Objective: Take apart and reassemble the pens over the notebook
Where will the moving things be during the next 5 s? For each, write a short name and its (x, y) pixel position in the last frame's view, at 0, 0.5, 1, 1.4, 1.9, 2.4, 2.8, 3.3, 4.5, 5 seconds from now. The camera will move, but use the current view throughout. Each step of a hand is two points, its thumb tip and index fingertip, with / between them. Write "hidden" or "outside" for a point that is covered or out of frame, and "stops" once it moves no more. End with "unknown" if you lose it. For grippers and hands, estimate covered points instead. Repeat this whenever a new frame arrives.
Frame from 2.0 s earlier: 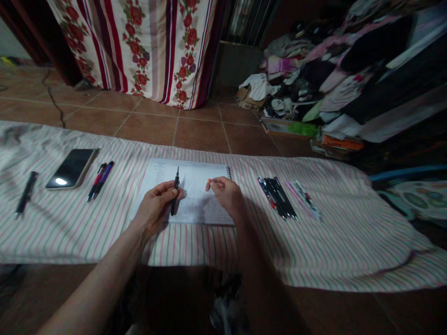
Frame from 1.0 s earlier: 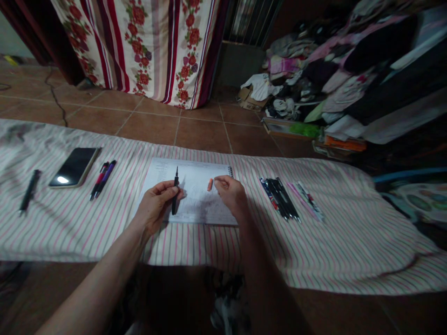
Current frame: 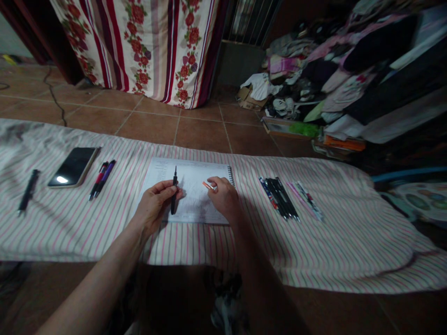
black pen barrel: (174, 195) (174, 195) (172, 191) (164, 182) (161, 180) (162, 181) (165, 185) (171, 192) (179, 194) (183, 193)
thin pen ink refill: (176, 170) (176, 170) (166, 167) (146, 165) (142, 163) (143, 164) (151, 165) (172, 168) (185, 171) (191, 172)
small orange pen end piece: (208, 186) (205, 187) (198, 188) (189, 191) (184, 194) (184, 195) (187, 189) (198, 187) (208, 180) (202, 189)
left hand: (178, 188)/(176, 185) (178, 189)/(177, 184) (172, 185)/(171, 180) (161, 177)/(158, 174) (158, 176)/(154, 173) (159, 177)/(156, 174) (162, 180)/(161, 176) (173, 186)/(176, 180) (183, 187)/(186, 184) (187, 188)/(187, 184)
right hand: (213, 189)/(207, 182) (212, 190)/(207, 187) (199, 189)/(198, 188) (190, 196)/(188, 190) (189, 204)/(180, 193) (188, 203)/(180, 198) (188, 195)/(183, 192) (200, 183)/(195, 181) (212, 171)/(207, 178) (202, 179)/(196, 181)

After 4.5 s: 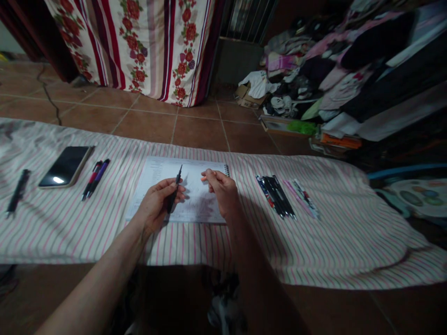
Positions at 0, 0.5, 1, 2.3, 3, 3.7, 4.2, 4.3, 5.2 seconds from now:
black pen barrel: (174, 193) (178, 192) (188, 182) (184, 178) (173, 175) stops
thin pen ink refill: (180, 169) (187, 171) (194, 171) (205, 168) (192, 170) (192, 172) (195, 171) (195, 171) (200, 169)
small orange pen end piece: (204, 179) (198, 188) hidden hidden hidden hidden hidden hidden hidden
left hand: (178, 186)/(181, 182) (183, 187)/(182, 183) (190, 187)/(189, 183) (188, 174)/(193, 172) (175, 174)/(176, 174) (175, 178)/(177, 176) stops
right hand: (208, 169)/(203, 177) (197, 177)/(192, 180) (196, 177)/(193, 176) (202, 170)/(200, 175) (201, 171)/(198, 167) (198, 173)/(196, 170) (201, 171)/(201, 166) (197, 172)/(198, 167) (213, 164)/(210, 168)

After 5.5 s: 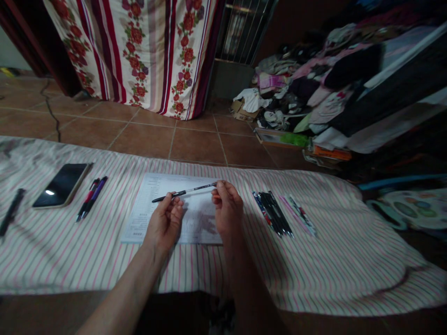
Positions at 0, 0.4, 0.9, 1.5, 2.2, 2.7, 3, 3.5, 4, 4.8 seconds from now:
black pen barrel: (168, 196) (168, 196) (178, 201) (188, 208) (169, 193) (163, 193) stops
thin pen ink refill: (201, 188) (209, 187) (199, 203) (197, 204) (176, 192) (170, 190) (169, 191) (179, 194) (196, 184) (194, 190)
left hand: (171, 197)/(172, 197) (168, 197)/(170, 196) (180, 199)/(183, 199) (192, 205)/(191, 208) (171, 194)/(175, 192) (167, 192)/(169, 190) (166, 191)/(167, 190) (168, 196)/(169, 192) (164, 195)/(167, 193) (163, 195)/(165, 194)
right hand: (219, 182)/(216, 184) (227, 182)/(225, 184) (200, 191)/(204, 188) (196, 194)/(200, 195) (192, 199)/(190, 198) (182, 202)/(184, 200) (183, 202)/(184, 201) (183, 200)/(185, 197) (211, 185)/(210, 187) (208, 187)/(208, 187)

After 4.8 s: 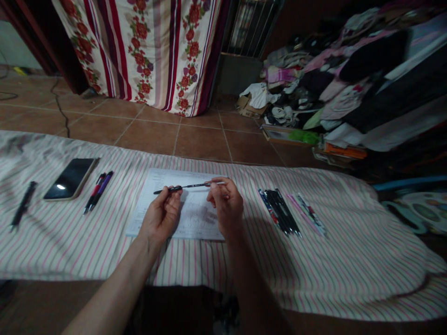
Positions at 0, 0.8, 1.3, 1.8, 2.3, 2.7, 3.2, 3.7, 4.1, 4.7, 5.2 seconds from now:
left hand: (167, 191)/(169, 189) (169, 191)/(171, 189) (172, 192)/(172, 190) (172, 192)/(172, 189) (173, 193)/(173, 190) (172, 192)/(173, 189) (172, 191)/(173, 189) (174, 191)/(175, 189) (173, 191)/(174, 189) (174, 192)/(175, 190) (177, 194)/(176, 192)
right hand: (212, 183)/(212, 183) (208, 185)/(207, 184) (205, 186)/(205, 185) (204, 186)/(204, 184) (202, 187)/(202, 185) (200, 187)/(202, 185) (199, 188)/(198, 186) (193, 192)/(193, 194) (190, 193)/(189, 193) (194, 192)/(193, 194) (191, 194)/(191, 197)

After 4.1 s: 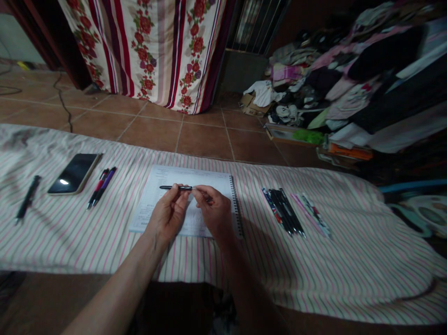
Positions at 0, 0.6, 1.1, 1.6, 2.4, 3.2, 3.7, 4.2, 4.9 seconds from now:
right hand: (194, 191)/(193, 190) (198, 190)/(196, 191) (195, 191)/(195, 194) (195, 193)/(196, 195) (196, 193)/(197, 195) (201, 186)/(196, 186) (207, 185)/(202, 186) stops

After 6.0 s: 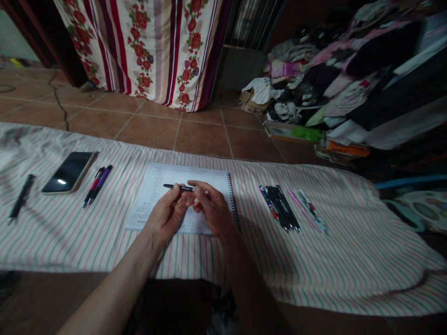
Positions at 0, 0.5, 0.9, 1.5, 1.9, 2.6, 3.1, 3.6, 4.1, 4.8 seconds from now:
black pen barrel: (179, 187) (183, 186) (186, 187) (181, 193) (182, 189) (175, 181) (170, 182) (185, 184) (186, 196) (182, 194)
left hand: (179, 186)/(183, 188) (181, 184)/(188, 189) (185, 198)/(187, 183) (176, 194)/(182, 189) (181, 188)/(187, 184) (182, 185)/(187, 182) (181, 186)/(186, 183) (189, 189)/(193, 197) (187, 200)/(192, 190) (182, 198)/(186, 191)
right hand: (195, 186)/(187, 183) (198, 185)/(187, 184) (201, 184)/(191, 184) (191, 190)/(183, 190) (192, 187)/(186, 187) (191, 186)/(185, 185) (189, 188)/(183, 186) (201, 184)/(195, 183) (194, 190)/(188, 194) (204, 184)/(205, 185)

